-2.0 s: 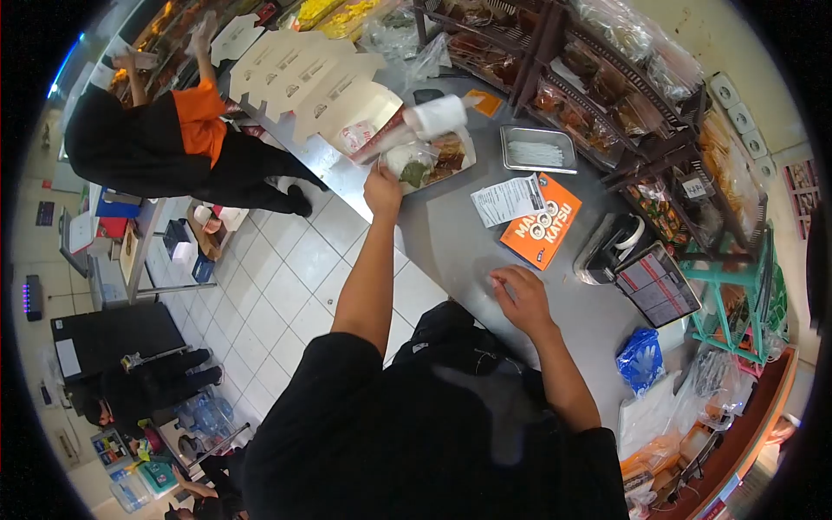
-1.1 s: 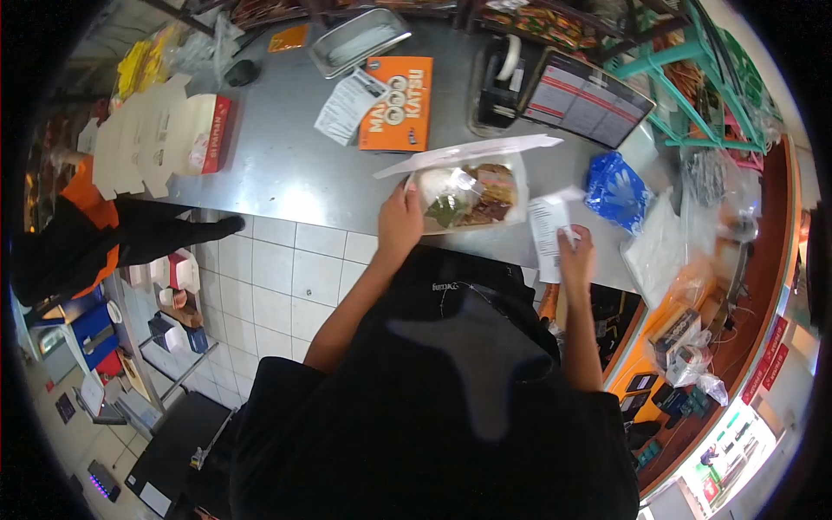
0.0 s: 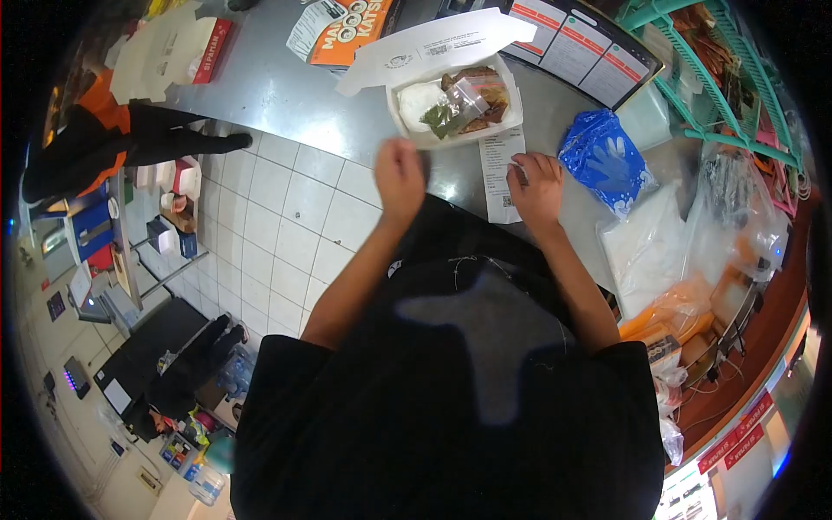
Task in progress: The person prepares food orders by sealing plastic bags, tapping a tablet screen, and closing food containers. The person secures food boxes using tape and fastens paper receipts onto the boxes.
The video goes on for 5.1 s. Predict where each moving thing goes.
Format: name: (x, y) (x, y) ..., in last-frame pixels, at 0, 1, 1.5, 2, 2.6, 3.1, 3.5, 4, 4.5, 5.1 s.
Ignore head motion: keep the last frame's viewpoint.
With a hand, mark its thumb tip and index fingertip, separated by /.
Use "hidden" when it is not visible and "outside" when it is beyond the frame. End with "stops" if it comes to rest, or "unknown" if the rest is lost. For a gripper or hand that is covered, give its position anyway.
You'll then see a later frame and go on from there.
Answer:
left hand: (417, 145)/(411, 146) (488, 188)/(477, 149) (492, 190)/(479, 152) (492, 191)/(479, 152) (489, 193)/(477, 156) (491, 192)/(483, 151) (474, 188)/(472, 164) (435, 185)/(432, 173) (383, 143)/(383, 143) (469, 140)/(461, 112)
right hand: (514, 169)/(515, 162) (507, 161)/(511, 155) (500, 152)/(503, 151) (519, 150)/(524, 150) (518, 171)/(522, 170) (750, 228)/(752, 230) (747, 217)/(752, 217) (745, 207)/(752, 206) (763, 200)/(767, 203) (476, 85)/(468, 66)

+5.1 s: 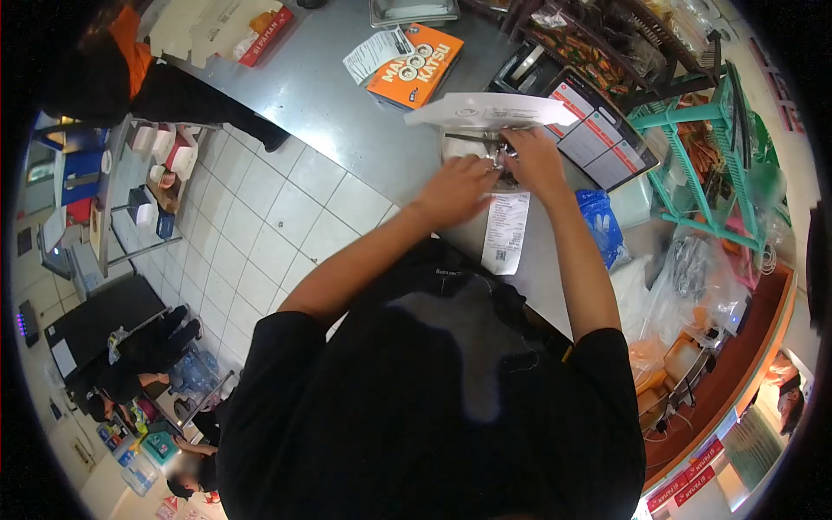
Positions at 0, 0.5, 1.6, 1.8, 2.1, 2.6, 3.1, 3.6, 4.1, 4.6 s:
orange Mang Katsu food box: (489, 149) (489, 149) (492, 158) (491, 160) (486, 170) (484, 170) (486, 170) (478, 173) stops
wrapped black plastic spoon: (481, 140) (512, 166) (485, 189) (485, 189) (485, 189) (485, 189) (485, 189) hidden hidden hidden
wrapped black plastic spoon: (735, 316) (704, 319) hidden hidden hidden hidden hidden hidden hidden hidden
left hand: (493, 199)/(491, 174) (496, 211)/(505, 177) (463, 132)/(465, 105) (464, 128)/(451, 108) (467, 128)/(453, 120) (471, 115)/(477, 104) (452, 128)/(463, 111) (449, 167)/(444, 155) (449, 161)/(422, 151) (447, 172)/(434, 153)
right hand: (506, 153)/(504, 135) (705, 293)/(705, 291) (557, 128)/(562, 113) (533, 149)/(528, 129) (531, 141)/(549, 152) (546, 138)/(545, 120) (554, 165)/(553, 144) (525, 187)/(531, 178) (535, 182)/(536, 183) (527, 194)/(537, 179)

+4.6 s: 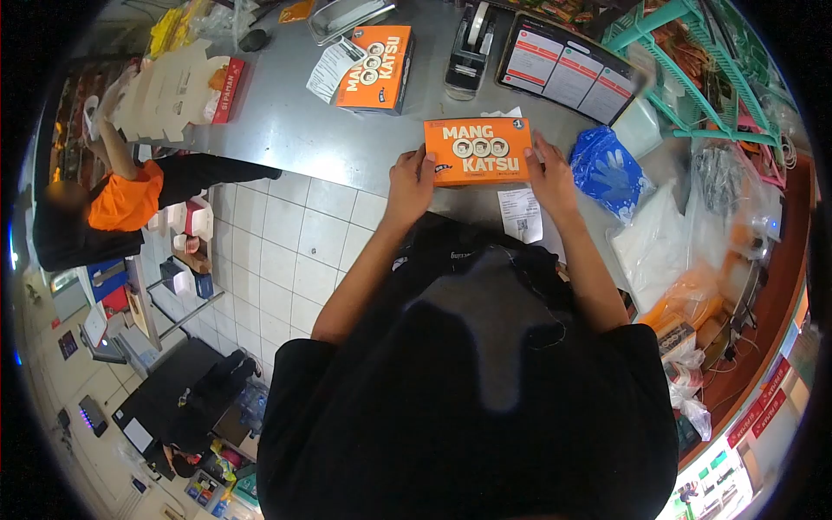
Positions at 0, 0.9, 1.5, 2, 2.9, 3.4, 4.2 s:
orange Mang Katsu food box: (478, 151) (442, 148) (438, 157) (435, 151) (438, 146) (440, 146) (443, 142)
long white paper receipt: (519, 204) (519, 204) (519, 204) (519, 204) (519, 204) (519, 204) (503, 181)
strip of clear tape: hidden hidden (469, 48) (481, 103) (461, 173) hidden hidden
left hand: (439, 159)/(422, 143) (453, 184)/(461, 169) (442, 194)/(449, 181) (444, 191)/(452, 178) (445, 187)/(456, 164) (458, 177)/(454, 147) (464, 171)/(450, 128)
right hand: (526, 154)/(532, 135) (468, 119)/(478, 93) (466, 54)/(469, 57) (486, 99)/(484, 93) (459, 183)/(468, 136) (532, 131)/(538, 95) (500, 176)/(511, 180)

